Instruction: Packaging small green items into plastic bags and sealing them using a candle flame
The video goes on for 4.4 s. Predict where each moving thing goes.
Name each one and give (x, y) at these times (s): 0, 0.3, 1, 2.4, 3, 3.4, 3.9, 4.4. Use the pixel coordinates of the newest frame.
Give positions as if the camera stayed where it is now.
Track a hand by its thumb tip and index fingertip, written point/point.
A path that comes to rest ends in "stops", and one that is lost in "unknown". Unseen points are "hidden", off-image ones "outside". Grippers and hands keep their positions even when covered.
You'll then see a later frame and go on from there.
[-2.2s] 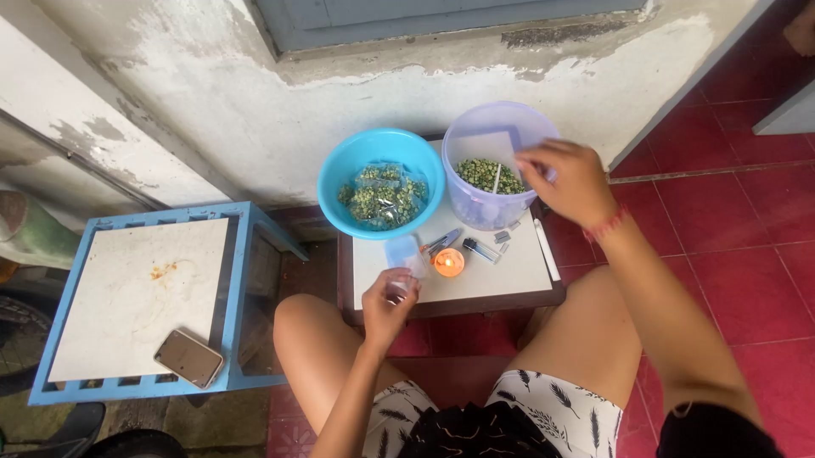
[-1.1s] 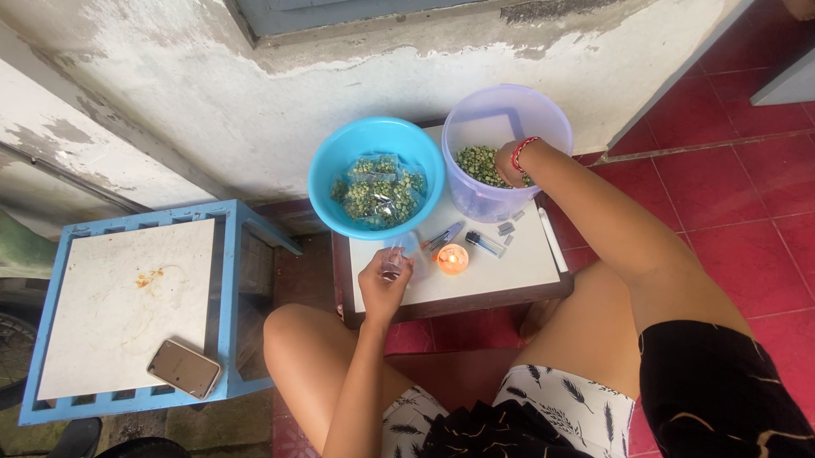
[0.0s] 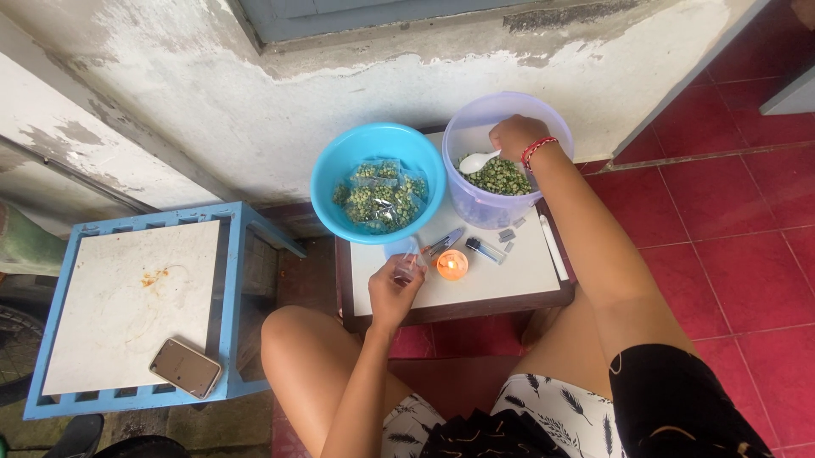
white plastic spoon: (485, 158) (499, 170) (495, 188) (540, 153) (532, 157) stops
small clear plastic bag: (405, 268) (402, 268) (409, 272) (421, 207) stops
left hand: (423, 271)/(415, 260) (420, 270)/(412, 257) (430, 275)/(421, 263) (438, 212)/(430, 196) (444, 212)/(437, 195) (441, 213)/(434, 196) (445, 212)/(438, 194) (440, 208)/(432, 196)
right hand: (504, 155)/(501, 156) (507, 154)/(511, 156) (500, 186)/(509, 185) (554, 154)/(560, 154) (551, 157)/(553, 159) stops

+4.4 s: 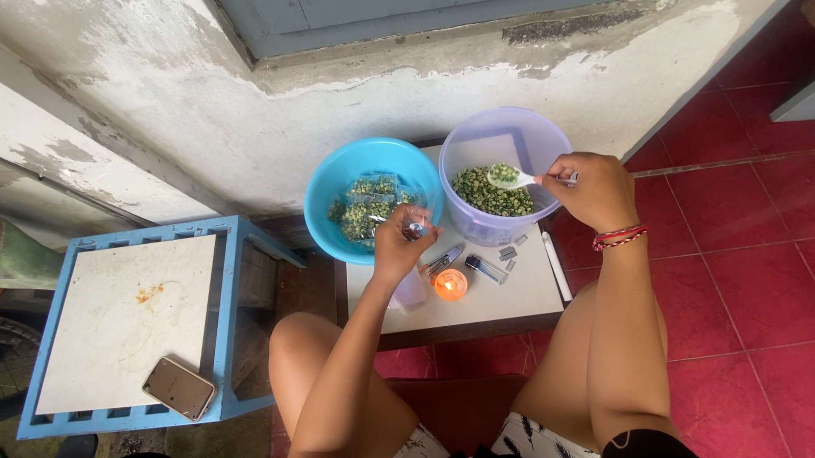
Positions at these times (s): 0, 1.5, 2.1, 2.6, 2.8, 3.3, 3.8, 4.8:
white plastic spoon: (528, 179) (483, 208) (468, 203) (457, 199) (463, 188) (458, 189) (455, 195) (514, 152)
small clear plastic bag: (416, 228) (436, 232) (431, 231) (431, 224) (429, 219) (423, 215) stops
left hand: (436, 231)/(428, 219) (445, 253)/(439, 222) (450, 245)/(437, 223) (445, 233)/(436, 221) (439, 228)/(431, 214) (434, 222)/(428, 207) stops
right hand: (547, 180)/(550, 181) (503, 207)/(506, 209) (496, 190)/(491, 184) (473, 188)/(468, 183) (483, 178)/(479, 174) (478, 178)/(476, 176) (475, 183)/(472, 187) (555, 140)/(556, 142)

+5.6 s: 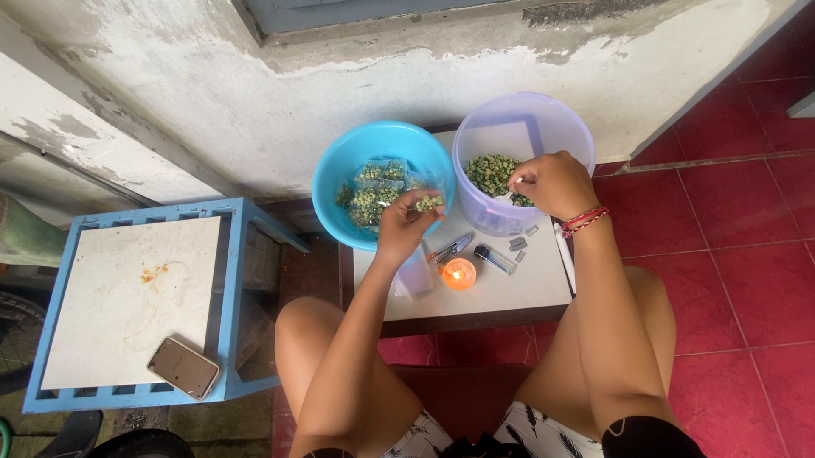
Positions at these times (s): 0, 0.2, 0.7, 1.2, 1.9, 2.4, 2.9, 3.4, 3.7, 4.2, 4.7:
white plastic spoon: (513, 188) (513, 194) (512, 196) (527, 180) (546, 160) (531, 155) (503, 163) (503, 159) (549, 130) (505, 191) (510, 189)
small clear plastic bag: (429, 204) (427, 203) (430, 204) (425, 203) (429, 203) (437, 216) (440, 219) (439, 214) (422, 201) (414, 201) (411, 199)
left hand: (440, 209)/(438, 196) (439, 207)/(437, 194) (441, 210)/(438, 197) (437, 210)/(435, 197) (441, 209)/(440, 198) (450, 226)/(451, 214) (453, 232)/(453, 213) (455, 226)/(453, 205) (430, 206)/(434, 196) (424, 208)/(415, 197) (418, 202)/(409, 191)
right hand: (520, 185)/(514, 188) (522, 187)/(516, 186) (520, 191)/(512, 188) (560, 167)/(556, 159) (587, 149)/(588, 148) (574, 142)/(575, 142) (542, 153)/(546, 149) (543, 153)/(547, 150) (600, 119)/(592, 115) (523, 174)/(515, 180) (532, 176)/(518, 173)

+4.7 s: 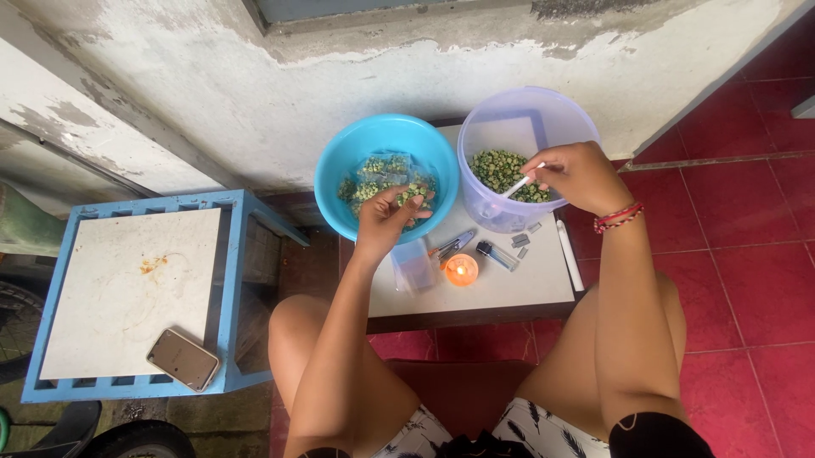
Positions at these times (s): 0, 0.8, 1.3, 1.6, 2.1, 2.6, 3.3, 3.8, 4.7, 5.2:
white plastic spoon: (517, 186) (554, 154) (553, 152) (555, 150) (519, 152) (504, 157) (523, 146) (532, 181) (525, 170) (545, 156)
small clear plastic bag: (416, 195) (417, 193) (423, 196) (429, 199) (438, 211) (443, 214) (438, 206) (430, 197) (425, 197) (438, 203)
left hand: (424, 197)/(414, 187) (429, 202)/(428, 188) (433, 201)/(415, 214) (439, 208)/(440, 197) (451, 224)/(446, 214) (454, 227)/(453, 216) (445, 210)/(452, 204) (448, 200)/(445, 189) (441, 203)/(429, 179) (449, 214)/(449, 204)
right hand: (540, 172)/(525, 170) (601, 139)/(596, 138) (601, 137)/(597, 135) (604, 135)/(599, 134) (573, 136)/(570, 131) (549, 145)/(547, 140) (577, 135)/(572, 135) (558, 167)/(547, 169) (565, 160)/(558, 151) (593, 141)/(589, 138)

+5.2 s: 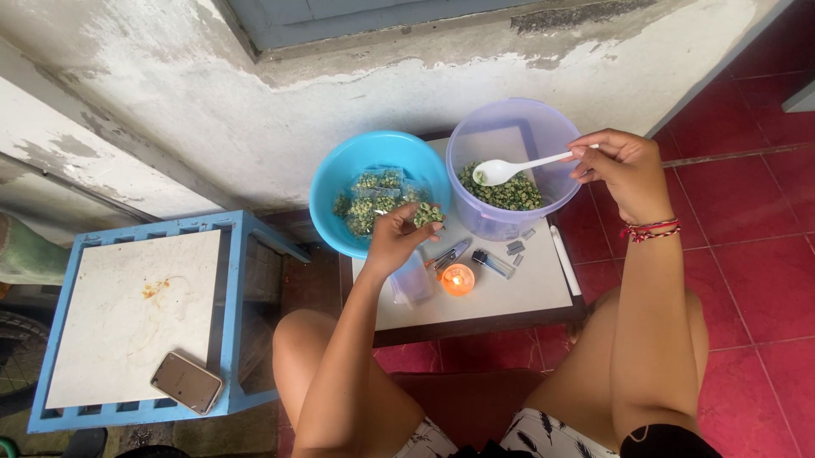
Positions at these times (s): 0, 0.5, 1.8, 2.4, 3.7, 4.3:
white plastic spoon: (530, 164) (510, 167) (521, 192) hidden (510, 185) (510, 185)
small clear plastic bag: (428, 215) (434, 226) (427, 212) (427, 215) (446, 239) (440, 242)
left hand: (439, 226)/(439, 216) (445, 235)/(429, 242) (435, 223)/(429, 210) (435, 220)/(435, 204) (440, 234)/(439, 226) (431, 227)/(429, 222)
right hand: (576, 148)/(571, 145) (560, 150)/(556, 146) (547, 179)/(538, 179) (505, 195)/(498, 189) (441, 224)/(440, 223) (442, 225)/(439, 219)

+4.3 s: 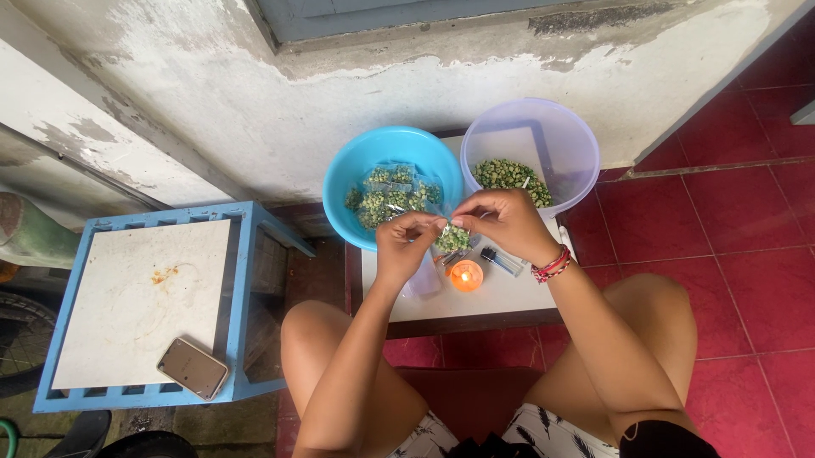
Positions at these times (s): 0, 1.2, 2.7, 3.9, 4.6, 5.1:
right hand: (456, 220)/(453, 214) (474, 219)/(469, 215) (472, 222)/(463, 218) (463, 219)/(462, 220) (471, 213)/(469, 217) (462, 222)/(458, 227)

